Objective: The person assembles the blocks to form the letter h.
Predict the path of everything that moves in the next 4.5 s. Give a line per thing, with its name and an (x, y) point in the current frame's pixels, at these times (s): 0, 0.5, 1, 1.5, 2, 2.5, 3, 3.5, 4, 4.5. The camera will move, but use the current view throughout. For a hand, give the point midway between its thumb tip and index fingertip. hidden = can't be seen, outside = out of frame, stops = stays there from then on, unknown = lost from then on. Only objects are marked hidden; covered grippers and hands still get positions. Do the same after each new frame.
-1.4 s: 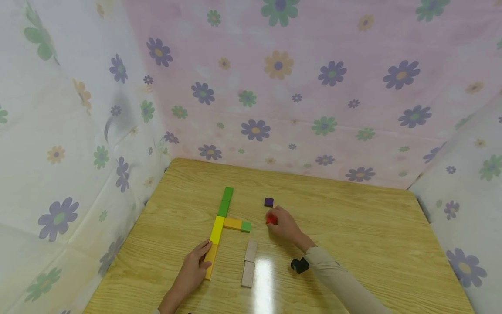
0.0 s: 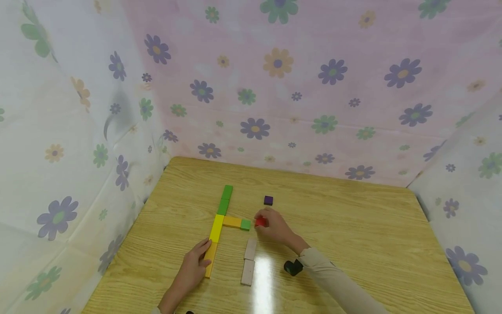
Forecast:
small purple block: (268, 201) (268, 201) (268, 201) (268, 201) (268, 201) (269, 200) (269, 202) (265, 211) (260, 226) (257, 234)
right hand: (260, 225) (257, 226) (255, 227) (257, 219) (268, 200) (270, 201) (271, 204) (267, 214) (260, 230) (258, 238)

